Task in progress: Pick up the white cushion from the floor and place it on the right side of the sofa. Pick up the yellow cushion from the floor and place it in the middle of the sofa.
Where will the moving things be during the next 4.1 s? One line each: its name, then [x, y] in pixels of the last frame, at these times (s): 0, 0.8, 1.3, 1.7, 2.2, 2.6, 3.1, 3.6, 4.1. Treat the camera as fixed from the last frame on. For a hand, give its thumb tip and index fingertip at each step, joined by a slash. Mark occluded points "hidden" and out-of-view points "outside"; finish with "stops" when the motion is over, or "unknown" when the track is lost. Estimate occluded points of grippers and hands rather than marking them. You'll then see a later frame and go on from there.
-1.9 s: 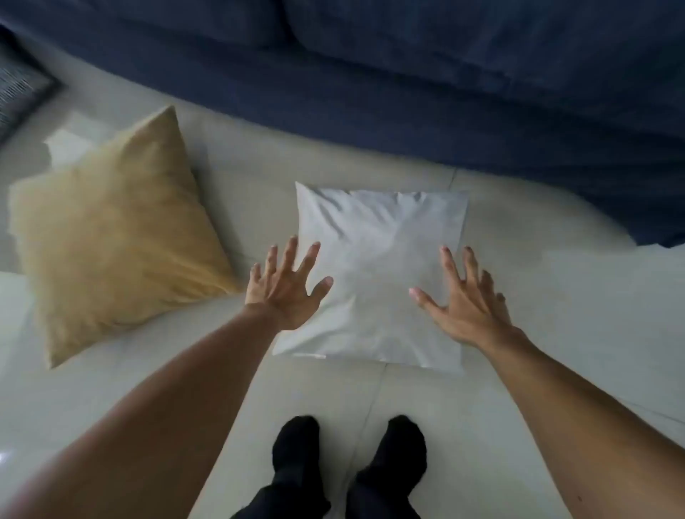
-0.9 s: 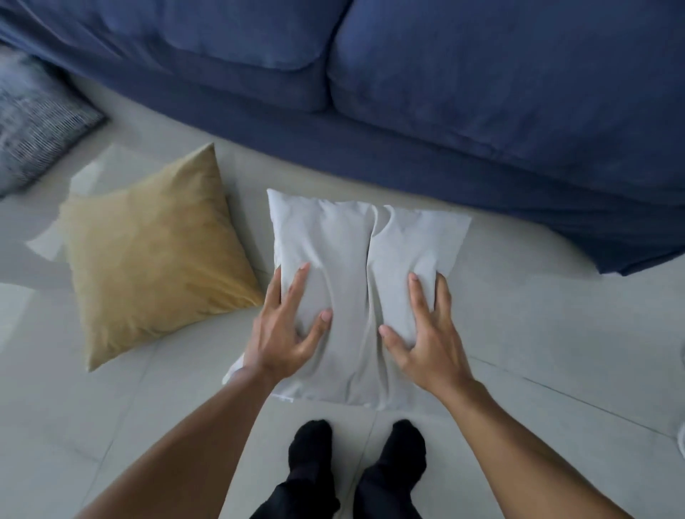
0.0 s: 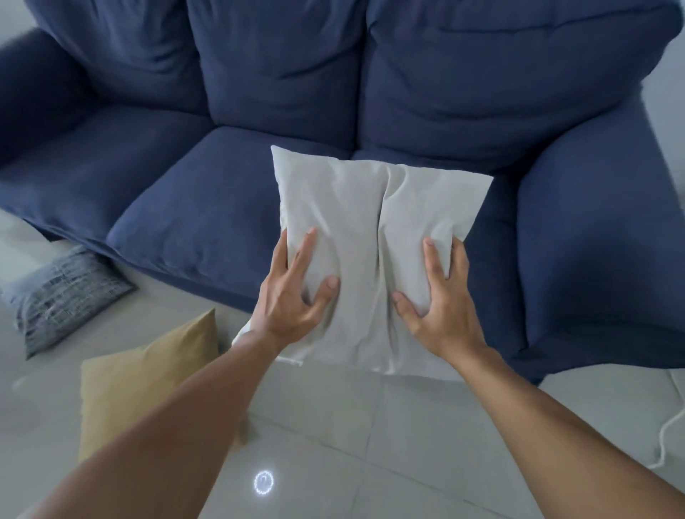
white cushion: [369, 265] [464, 108] [474, 119] [460, 140] [465, 142] stops
left hand: [333, 277]/[311, 229] [436, 103]/[425, 57] [450, 117]/[442, 85] [431, 142]/[424, 114] [419, 142]/[415, 114] [392, 145]/[387, 118] [297, 173]/[282, 143] [140, 236]/[121, 208] [38, 338]/[28, 311]
right hand: [397, 291]/[431, 235] [492, 111]/[533, 59] [490, 131]/[522, 94] [478, 153]/[503, 124] [479, 154]/[509, 122] [457, 156]/[487, 125] [368, 166]/[388, 131] [212, 212]/[230, 172] [102, 308]/[127, 264]

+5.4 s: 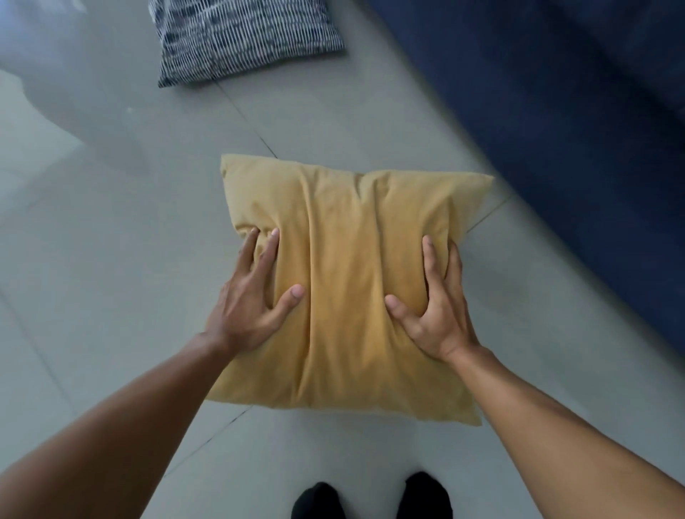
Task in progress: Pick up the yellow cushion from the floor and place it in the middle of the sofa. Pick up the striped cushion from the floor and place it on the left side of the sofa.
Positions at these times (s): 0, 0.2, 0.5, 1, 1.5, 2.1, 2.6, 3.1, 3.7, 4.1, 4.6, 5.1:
yellow cushion: [348, 289] [341, 273] [306, 225] outside hidden hidden hidden hidden hidden hidden hidden hidden
left hand: [302, 284]/[271, 227] [293, 277]/[253, 207] [182, 235]/[102, 109] unknown
right hand: [385, 297]/[431, 232] [382, 283]/[436, 205] [359, 229]/[443, 90] unknown

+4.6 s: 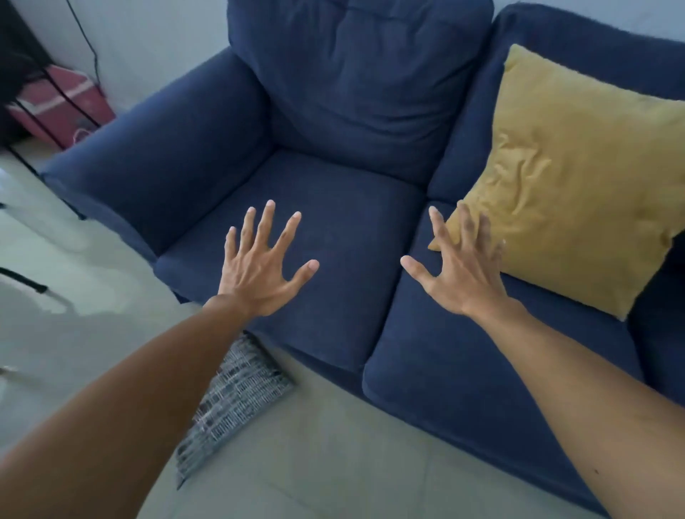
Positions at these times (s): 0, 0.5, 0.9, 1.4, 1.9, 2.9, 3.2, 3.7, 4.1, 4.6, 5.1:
black-and-white striped cushion: [227, 401] [227, 401] [227, 401] [227, 401] [236, 396] [138, 394] [88, 356] [133, 249] [227, 176] [309, 109] [333, 106]
left hand: [313, 261]/[294, 214] [138, 297]/[132, 251] [122, 356]/[120, 319] [165, 394]/[155, 368] [180, 395]/[160, 377] [47, 414]/[25, 384] outside [28, 260]/outside [157, 165]/[139, 116] [254, 94]/[253, 49] [287, 96]/[293, 57]
right hand: [406, 257]/[436, 208] [202, 290]/[243, 245] [152, 354]/[187, 313] [199, 368]/[215, 336] [214, 365]/[226, 338] [105, 381]/[113, 338] [46, 345]/[61, 298] [105, 235]/[119, 185] [232, 154]/[245, 109] [315, 107]/[337, 68] [340, 117]/[361, 83]

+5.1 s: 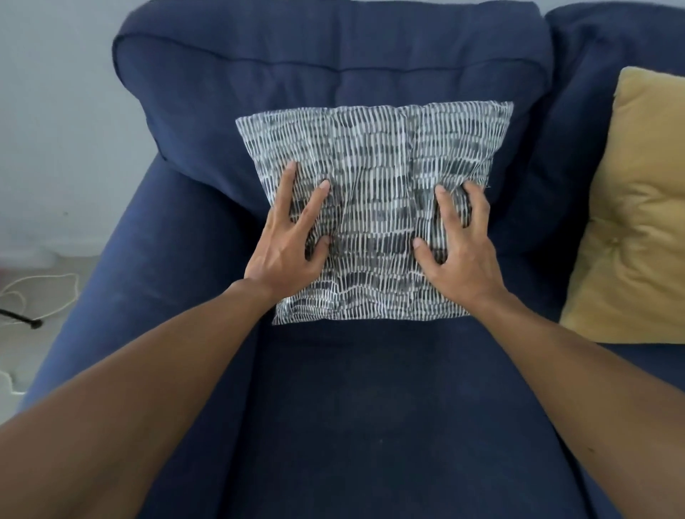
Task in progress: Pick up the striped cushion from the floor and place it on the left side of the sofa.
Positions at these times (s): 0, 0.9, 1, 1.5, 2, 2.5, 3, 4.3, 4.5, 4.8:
left hand: [319, 232]/[318, 179] [333, 236]/[323, 182] [331, 234]/[321, 181] [331, 238]/[323, 187] [347, 181]/[341, 147] [328, 231]/[312, 193] [347, 221]/[333, 187] [323, 162]/[319, 130] [344, 176]/[339, 137] [409, 174]/[402, 129]
right hand: [417, 239]/[440, 185] [415, 247]/[440, 201] [419, 248]/[445, 200] [408, 246]/[429, 190] [397, 200]/[413, 159] [427, 227]/[449, 191] [402, 241]/[410, 205] [424, 167]/[440, 123] [437, 177]/[461, 126] [503, 187]/[532, 130]

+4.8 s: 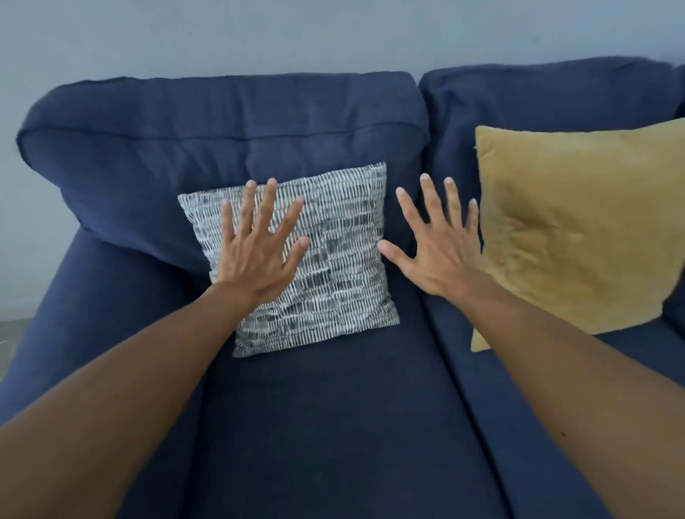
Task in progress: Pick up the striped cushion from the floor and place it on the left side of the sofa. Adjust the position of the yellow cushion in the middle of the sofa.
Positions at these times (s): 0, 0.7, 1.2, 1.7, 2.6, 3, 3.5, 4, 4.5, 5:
yellow cushion: [578, 225] [578, 225] [578, 225] [551, 230] [563, 225] [540, 223] [561, 227] [540, 227] [532, 232] [532, 232]
left hand: [304, 237]/[296, 196] [576, 243]/[547, 197] [641, 224]/[620, 181] [587, 198]/[576, 164] [613, 235]/[595, 200] [567, 222]/[561, 188] [587, 185]/[567, 149] [571, 162]/[553, 138] [616, 151]/[593, 119] outside
right hand: [382, 241]/[404, 189] [642, 251]/[662, 190] [673, 237]/outside [617, 205]/[623, 162] [654, 236]/[665, 187] [620, 235]/[641, 190] [679, 166]/outside [621, 156]/[615, 126] outside outside

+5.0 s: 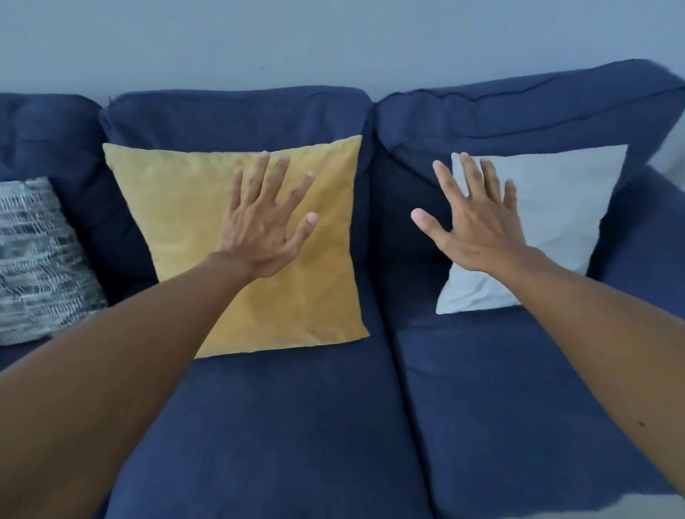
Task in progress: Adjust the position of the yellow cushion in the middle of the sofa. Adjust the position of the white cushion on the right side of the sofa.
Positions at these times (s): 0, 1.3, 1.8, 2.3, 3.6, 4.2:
white cushion: [535, 225] [492, 236] [486, 236] [497, 225] [514, 220] [552, 214]
left hand: [311, 212]/[307, 173] [541, 207]/[528, 180] [491, 188]/[482, 160] [535, 239]/[525, 211] [513, 188]/[503, 166] [529, 181]/[512, 156]
right hand: [418, 209]/[442, 163] [566, 208]/[575, 172] [565, 188]/[577, 155] [548, 244]/[569, 207] [550, 194]/[553, 162] [590, 184]/[593, 151]

